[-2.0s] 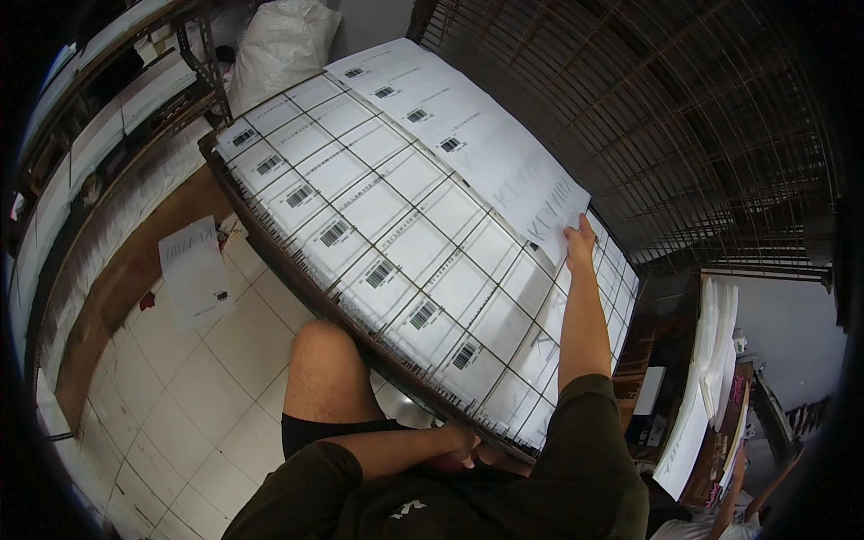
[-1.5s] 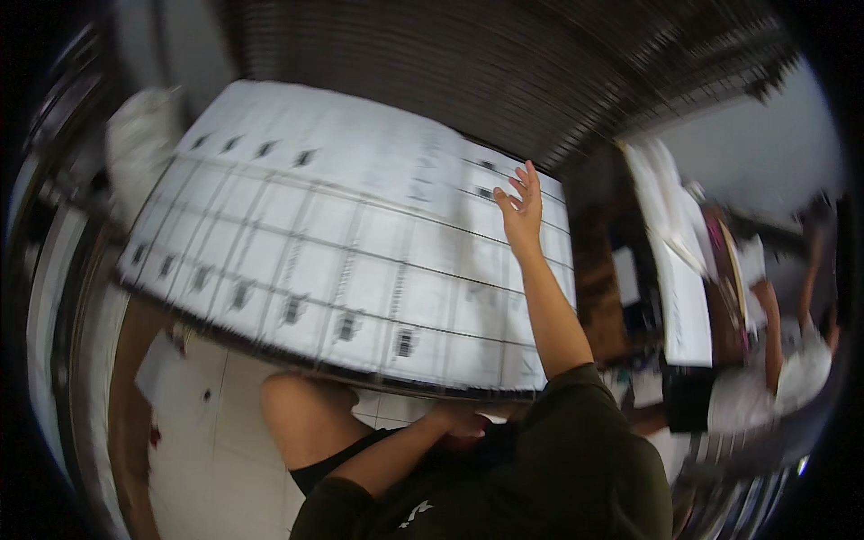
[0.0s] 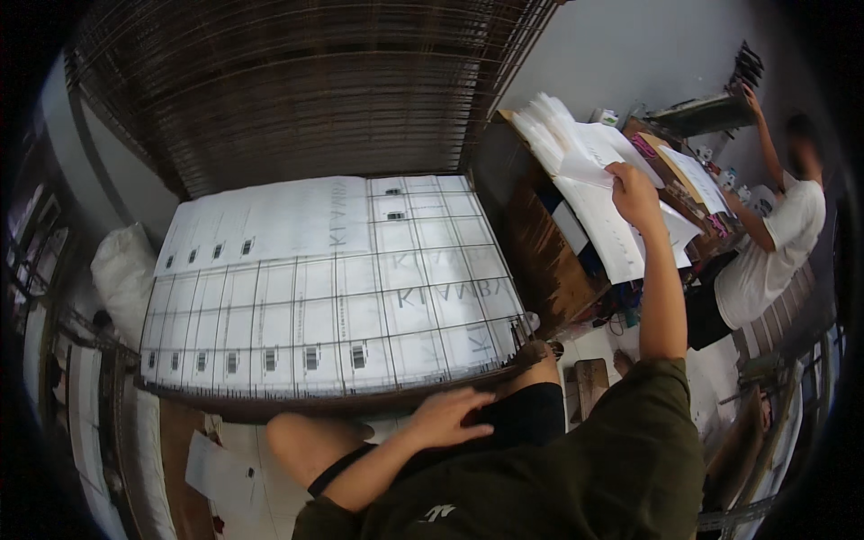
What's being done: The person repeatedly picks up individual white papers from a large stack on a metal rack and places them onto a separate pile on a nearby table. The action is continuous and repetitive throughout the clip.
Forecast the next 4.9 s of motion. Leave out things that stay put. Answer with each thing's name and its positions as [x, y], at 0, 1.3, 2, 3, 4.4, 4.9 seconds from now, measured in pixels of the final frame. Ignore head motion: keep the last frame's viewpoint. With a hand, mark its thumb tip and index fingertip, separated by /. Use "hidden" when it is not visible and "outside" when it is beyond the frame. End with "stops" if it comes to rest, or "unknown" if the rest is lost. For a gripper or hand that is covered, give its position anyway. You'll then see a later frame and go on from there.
white printed KLAMBY sheet: [610, 175] [343, 293] [310, 200] [330, 218] stops
white printed KLAMBY sheet: hidden hidden hidden hidden [550, 224] [488, 265]
left hand: [491, 430]/[488, 398] [415, 458]/[390, 439] [406, 526]/[377, 503] [406, 530]/[377, 508] [470, 359]/[459, 311] [466, 259]/[455, 262]
right hand: [620, 182]/[611, 173] [417, 188]/[356, 178] [415, 197]/[406, 178] [413, 217]/[418, 195] [543, 217]/[541, 201] [510, 255]/[511, 245]

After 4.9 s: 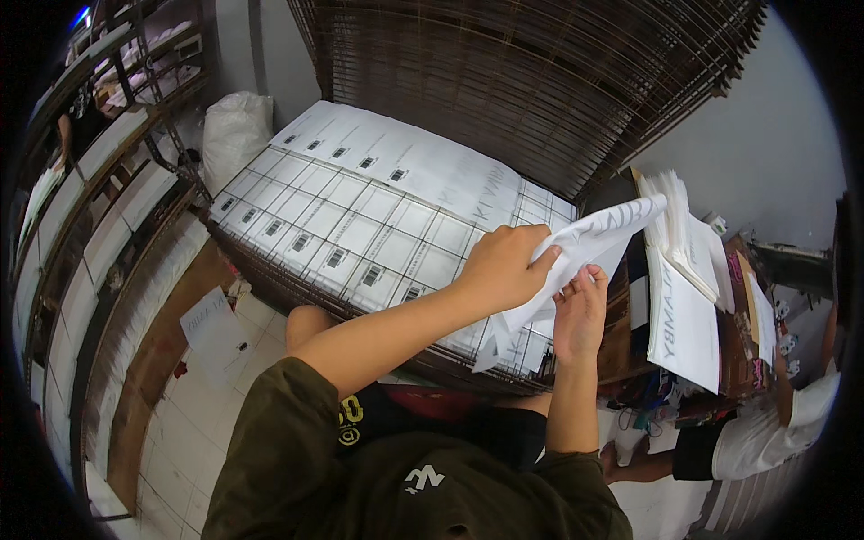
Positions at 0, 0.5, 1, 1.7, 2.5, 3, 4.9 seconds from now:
white printed KLAMBY sheet: [567, 263] [541, 245] [481, 188] [484, 195] [466, 185] stops
white printed KLAMBY sheet: hidden hidden hidden hidden hidden [765, 304] [557, 181]
left hand: [553, 251]/[542, 251] [395, 395]/[386, 389] [341, 422]/[337, 441] [344, 421]/[339, 440] [356, 429]/[346, 440] [427, 418]/[407, 410] [461, 404]/[435, 385]
right hand: [585, 272]/[589, 267] [574, 201]/[529, 166] [584, 205]/[578, 173] [543, 227]/[548, 209] [551, 279]/[562, 264] [596, 343]/[608, 330] [620, 122]/[595, 101]

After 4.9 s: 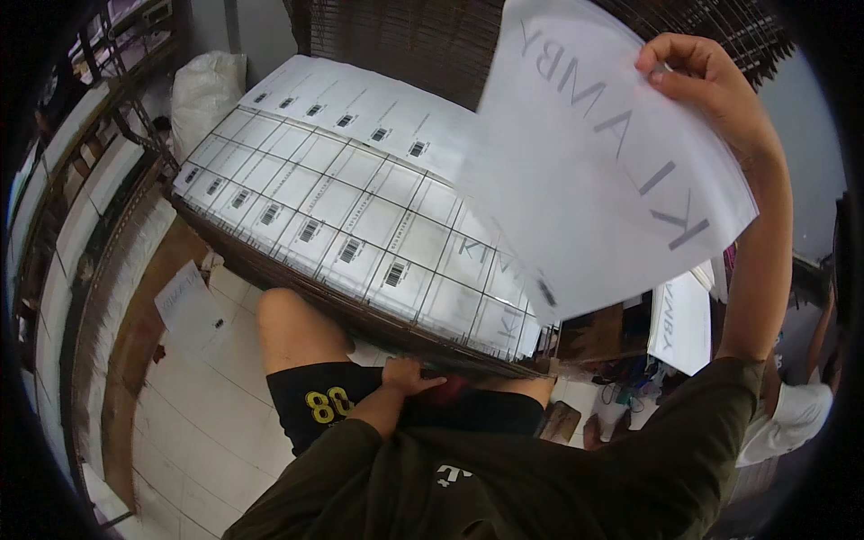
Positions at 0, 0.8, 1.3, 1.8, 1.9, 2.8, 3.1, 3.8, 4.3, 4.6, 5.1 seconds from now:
white printed KLAMBY sheet: [594, 162] [522, 188] [513, 179] [510, 179] [509, 179] [504, 168] stops
white printed KLAMBY sheet: hidden hidden hidden hidden hidden hidden hidden [722, 298] [714, 288] [719, 230] [608, 166]
right hand: [661, 98]/[634, 67] [578, 216]/[580, 202] [568, 211]/[571, 193] [565, 205]/[570, 187] [565, 206]/[570, 190] [573, 320]/[584, 309] [656, 304]/[669, 292] [728, 325]/[708, 320] [744, 293]/[739, 279] [768, 212]/[753, 190] [654, 77]/[631, 35]

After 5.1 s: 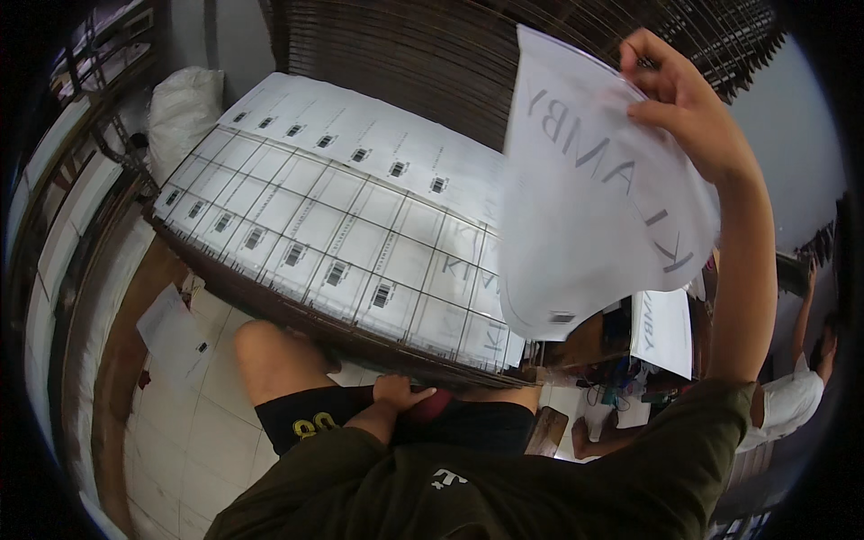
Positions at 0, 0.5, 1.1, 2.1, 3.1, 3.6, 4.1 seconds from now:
white printed KLAMBY sheet: [594, 196] [230, 176] [178, 152] [227, 194] stops
left hand: [433, 392]/[407, 381] [438, 420]/[434, 395] [455, 400]/[456, 373] [462, 382]/[459, 368] [468, 385]/[463, 365] [449, 397]/[449, 372] [428, 411]/[431, 385]
right hand: [638, 109]/[619, 70] [202, 32]/[157, 44] [239, 160]/[257, 126] [287, 205]/[299, 174] [287, 207]/[299, 173] [293, 206]/[315, 176] [626, 292]/[640, 281]

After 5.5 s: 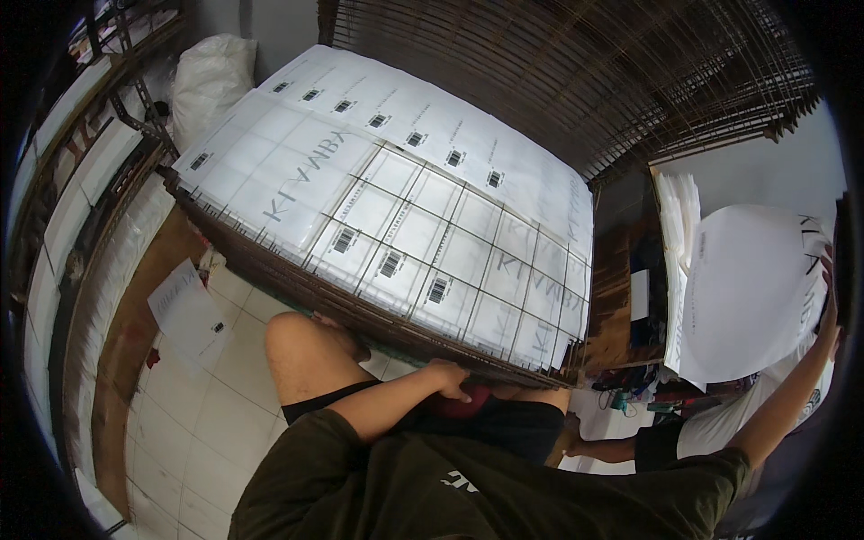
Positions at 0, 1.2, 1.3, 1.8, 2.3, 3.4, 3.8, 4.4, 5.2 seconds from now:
white printed KLAMBY sheet: [749, 290] [506, 210] [460, 181] [294, 125] [298, 186] [299, 186] [300, 186] [344, 178] [344, 178]
left hand: [469, 403]/[465, 376] [464, 400]/[458, 373] [466, 402]/[460, 378] [468, 400]/[464, 375] [469, 400]/[476, 370] [470, 399]/[476, 368] [466, 401]/[473, 371] [452, 404]/[448, 378] [426, 389]/[425, 378]

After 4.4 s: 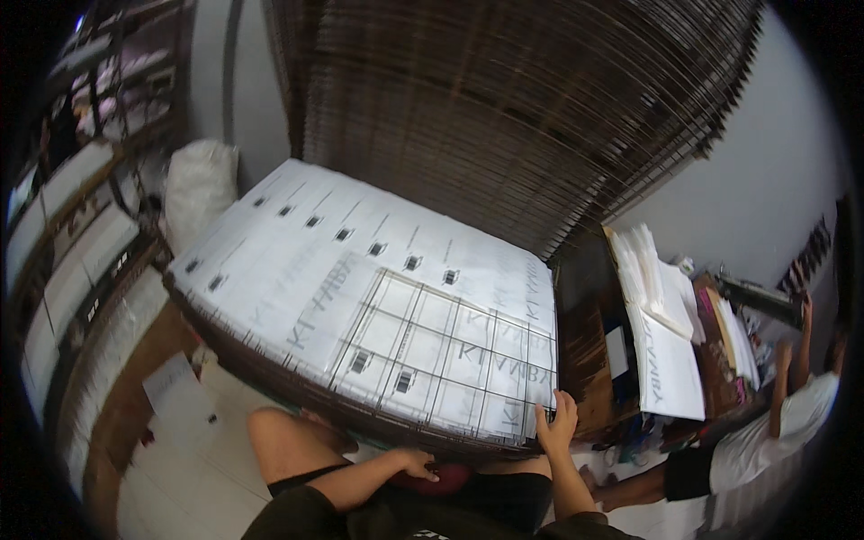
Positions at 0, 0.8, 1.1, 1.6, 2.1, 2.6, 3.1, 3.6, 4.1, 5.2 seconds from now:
white printed KLAMBY sheet: hidden hidden hidden hidden hidden [754, 340] [754, 340] [690, 343] [610, 314] [287, 312]
left hand: [435, 482]/[430, 460] [408, 471]/[407, 462] [403, 471]/[394, 459] [404, 470]/[394, 457] [406, 469]/[407, 460] [403, 468]/[410, 456] [406, 471]/[401, 453] [420, 489]/[411, 463] [432, 489]/[426, 460] [444, 484]/[431, 463]
right hand: [537, 407]/[553, 391] [535, 410]/[544, 404] [534, 411]/[542, 406] [534, 411]/[541, 406] [535, 412]/[540, 407] [549, 416]/[555, 408] [701, 341]/[691, 362] [682, 309]/[699, 320] [615, 211]/[601, 157] [384, 308]/[391, 280]

